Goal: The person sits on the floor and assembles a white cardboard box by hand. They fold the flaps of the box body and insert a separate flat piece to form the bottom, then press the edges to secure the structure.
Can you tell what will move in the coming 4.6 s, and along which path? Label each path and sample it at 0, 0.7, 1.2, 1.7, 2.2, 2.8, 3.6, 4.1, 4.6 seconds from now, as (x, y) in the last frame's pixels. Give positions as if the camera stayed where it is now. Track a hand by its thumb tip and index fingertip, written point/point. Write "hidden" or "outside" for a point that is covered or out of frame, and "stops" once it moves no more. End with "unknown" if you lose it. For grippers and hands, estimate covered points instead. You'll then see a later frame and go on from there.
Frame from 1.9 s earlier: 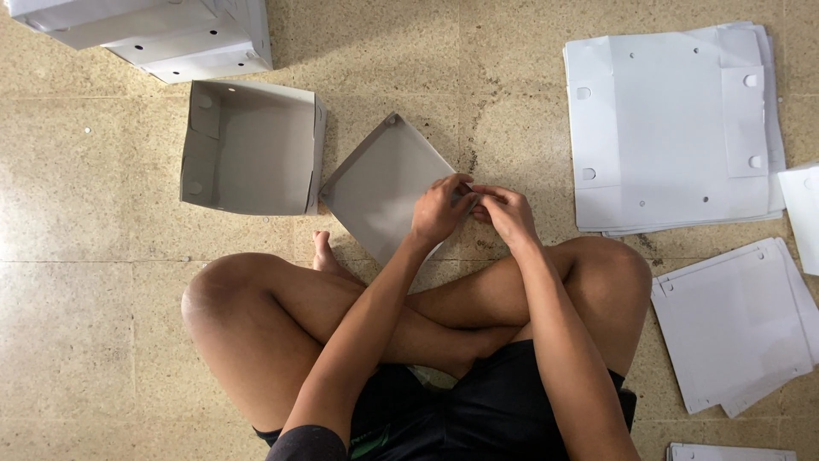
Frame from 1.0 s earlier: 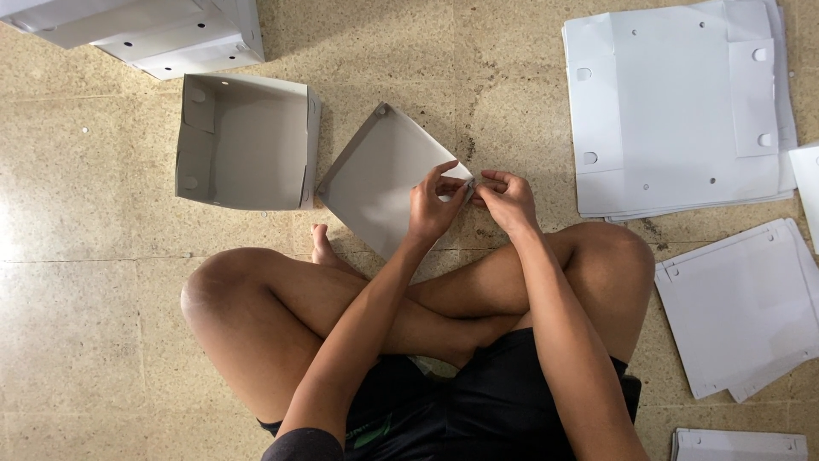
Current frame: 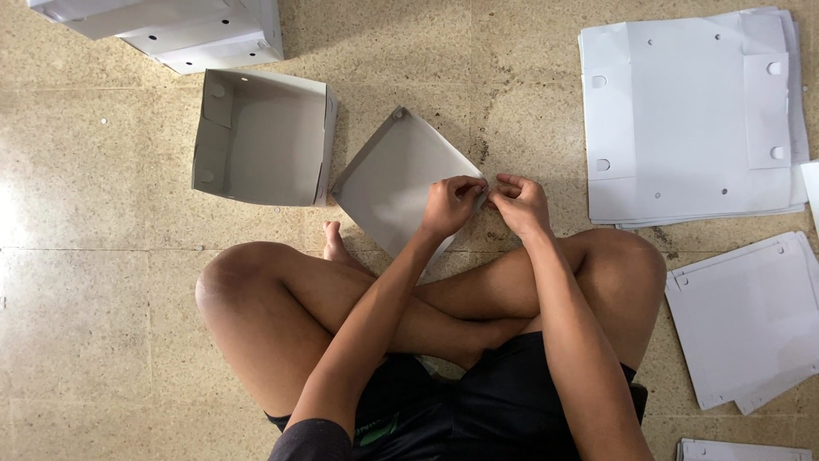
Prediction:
shallow white cardboard lid: (407, 187) (410, 186) (411, 194) (413, 192) (411, 192) (410, 195) (424, 193) (424, 169) (420, 145)
left hand: (477, 186)/(485, 183) (483, 179)/(488, 176) (487, 186)/(484, 181) (485, 190)/(487, 186) (483, 182)/(483, 174) (482, 188)/(481, 177) (451, 248)/(455, 198) (453, 248)/(447, 238) (449, 222)/(463, 198)
right hand: (487, 189)/(498, 178) (486, 187)/(499, 169) (488, 183)/(501, 177) (493, 186)/(507, 177) (488, 183)/(498, 172) (491, 183)/(504, 172) (498, 186)/(503, 185) (462, 229)/(469, 222) (460, 219)/(464, 210)

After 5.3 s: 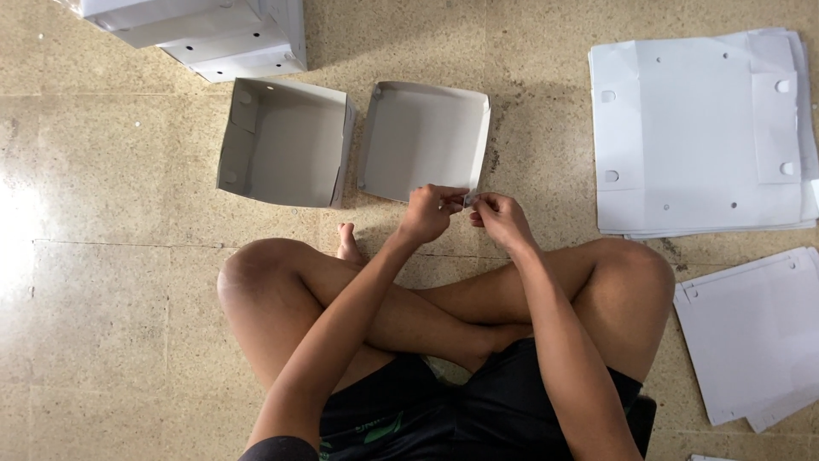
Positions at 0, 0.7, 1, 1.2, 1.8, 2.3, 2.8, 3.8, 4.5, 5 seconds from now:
shallow white cardboard lid: (425, 143) (424, 140) (422, 141) (425, 142) (423, 140) (422, 138) (414, 137) (416, 169) (455, 149) (456, 148)
left hand: (463, 207)/(467, 194) (469, 196)/(468, 189) (471, 197)/(470, 189) (468, 198)/(472, 191) (469, 202)/(472, 187) (469, 199)/(472, 185) (471, 195)/(468, 188) (462, 212)/(473, 202) (415, 209)/(402, 180) (414, 196)/(408, 189)
right hand: (475, 200)/(470, 205) (474, 201)/(472, 202) (472, 203)/(470, 204) (474, 205)/(472, 206) (474, 201)/(474, 202) (475, 198)/(473, 198) (473, 197)/(471, 191) (471, 209)/(474, 212) (496, 213)/(507, 191) (494, 202)/(500, 197)

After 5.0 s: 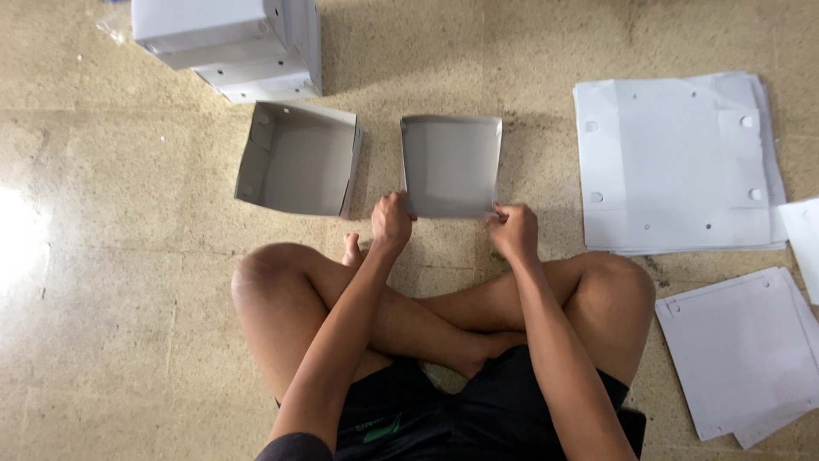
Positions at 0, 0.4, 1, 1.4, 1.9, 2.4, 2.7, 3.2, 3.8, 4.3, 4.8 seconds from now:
shallow white cardboard lid: (452, 166) (457, 188) (453, 188) (454, 199) (522, 181) (515, 96) (492, 93) (465, 119) (459, 123) (463, 144) (467, 144)
deep white cardboard box body: (298, 160) (298, 160) (298, 160) (298, 160) (329, 148) (461, 184) (459, 195) (457, 166) (458, 168) (457, 188) (465, 192)
left hand: (412, 209)/(407, 204) (407, 163)/(379, 152) (401, 154)/(408, 146) (407, 148)/(395, 131) (297, 184)/(273, 165) (396, 210)/(386, 156) (445, 248)/(412, 171) (449, 220)/(412, 171) (438, 210)/(402, 166) (421, 212)/(405, 153) (426, 203)/(411, 160)
right hand: (486, 215)/(491, 211) (510, 160)/(527, 158) (490, 150)/(491, 131) (501, 158)/(507, 152) (594, 148)/(589, 146) (576, 110)/(578, 88) (546, 115)/(553, 91) (529, 148)/(527, 123) (521, 158)/(518, 137) (508, 206)/(506, 181) (498, 211)/(512, 167)

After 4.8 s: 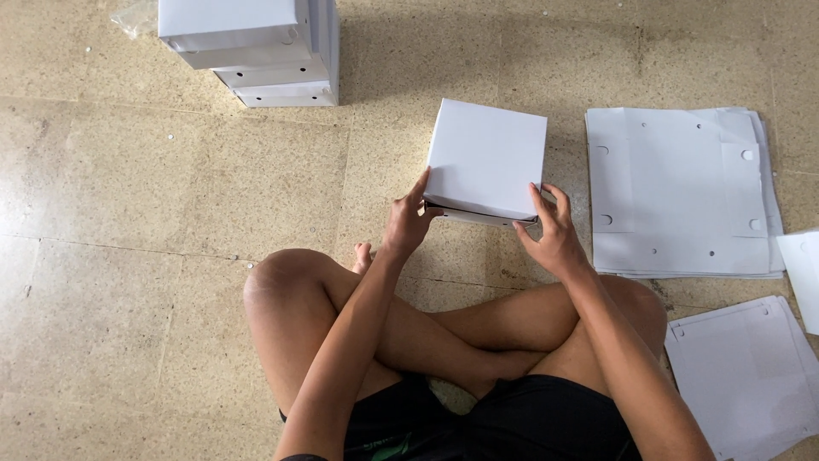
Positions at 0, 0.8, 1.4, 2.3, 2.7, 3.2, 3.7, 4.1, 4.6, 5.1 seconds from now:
shallow white cardboard lid: (486, 158) (496, 146) (487, 140) (480, 134) (487, 123) (519, 96) (494, 104) (493, 102) (492, 111) (488, 153)
deep white cardboard box body: (484, 205) (489, 200) (483, 192) (475, 188) (480, 175) (486, 152) (483, 151) (483, 156) (487, 166) (481, 200)
left hand: (441, 214)/(429, 170) (433, 203)/(441, 163) (445, 201)/(429, 162) (435, 195)/(419, 158) (441, 196)/(413, 141) (447, 199)/(443, 200) (447, 200)/(445, 200) (445, 204)/(445, 205) (444, 203)/(441, 204) (449, 208)/(435, 197)
right hand: (515, 225)/(532, 182) (514, 210)/(559, 154) (506, 215)/(509, 172) (529, 193)/(522, 165) (540, 162)/(536, 131) (569, 120)/(569, 96) (541, 128)/(541, 101) (543, 124)/(542, 95) (542, 135)/(537, 105) (522, 212)/(531, 187)

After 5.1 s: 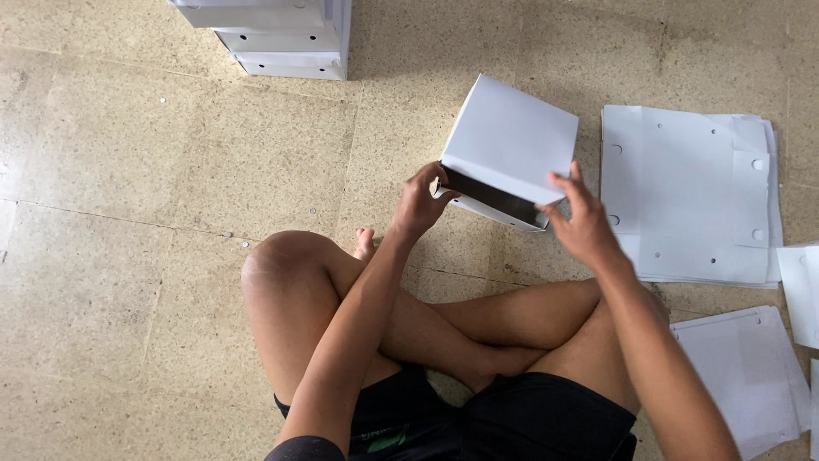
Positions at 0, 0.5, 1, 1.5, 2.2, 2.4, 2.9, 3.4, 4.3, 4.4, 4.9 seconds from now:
shallow white cardboard lid: (509, 141) (513, 150) (514, 147) (514, 141) (482, 140) (478, 135) (474, 131) (454, 141) (450, 142) (451, 147) (444, 146)
deep white cardboard box body: (496, 190) (493, 200) (492, 198) (490, 188) (465, 174) (461, 170) (458, 167) (448, 181) (444, 182) (445, 186) (442, 191)
left hand: (460, 196)/(447, 183) (459, 193)/(444, 154) (450, 194)/(448, 152) (466, 200)/(466, 145) (497, 221)/(521, 188) (496, 209)/(517, 183) (497, 203)/(516, 179) (498, 210)/(521, 169) (496, 211)/(504, 186) (497, 212)/(508, 186) (496, 196)/(503, 178)
right hand: (539, 206)/(551, 180) (526, 229)/(544, 196) (523, 219)/(546, 180) (513, 221)/(537, 185) (487, 225)/(502, 209) (489, 217)/(500, 198) (490, 215)/(491, 202) (499, 207)/(505, 186) (497, 208)/(501, 196) stops

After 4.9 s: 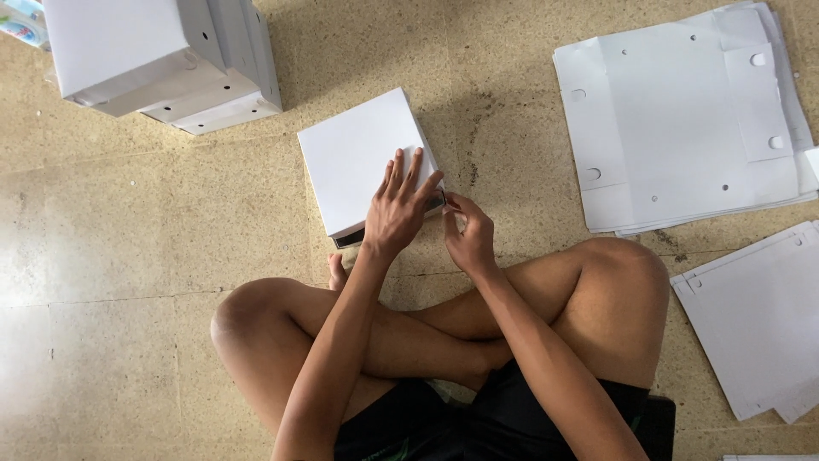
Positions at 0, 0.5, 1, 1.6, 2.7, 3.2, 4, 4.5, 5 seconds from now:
shallow white cardboard lid: (369, 161) (393, 167) (452, 101) (540, 81) (449, 120) (497, 60) (429, 183) (437, 186) (430, 174)
deep white cardboard box body: (377, 209) (391, 209) (391, 183) (409, 168) (436, 212) (427, 209) (425, 236) (433, 246) (431, 233)
left hand: (438, 195)/(440, 176) (454, 221)/(452, 178) (444, 244)/(441, 214) (452, 235)/(453, 202) (413, 193)/(382, 174) (383, 180)/(343, 154) (388, 267)/(376, 182) (391, 252)/(394, 188) (379, 206)/(381, 175)
right hand: (446, 206)/(445, 192) (428, 223)/(460, 168) (469, 179)/(492, 156) (515, 188)/(523, 177) (496, 185)/(505, 170) (523, 113)/(508, 136) (496, 211)/(470, 159) (459, 257)/(478, 202) (490, 201)/(488, 166)

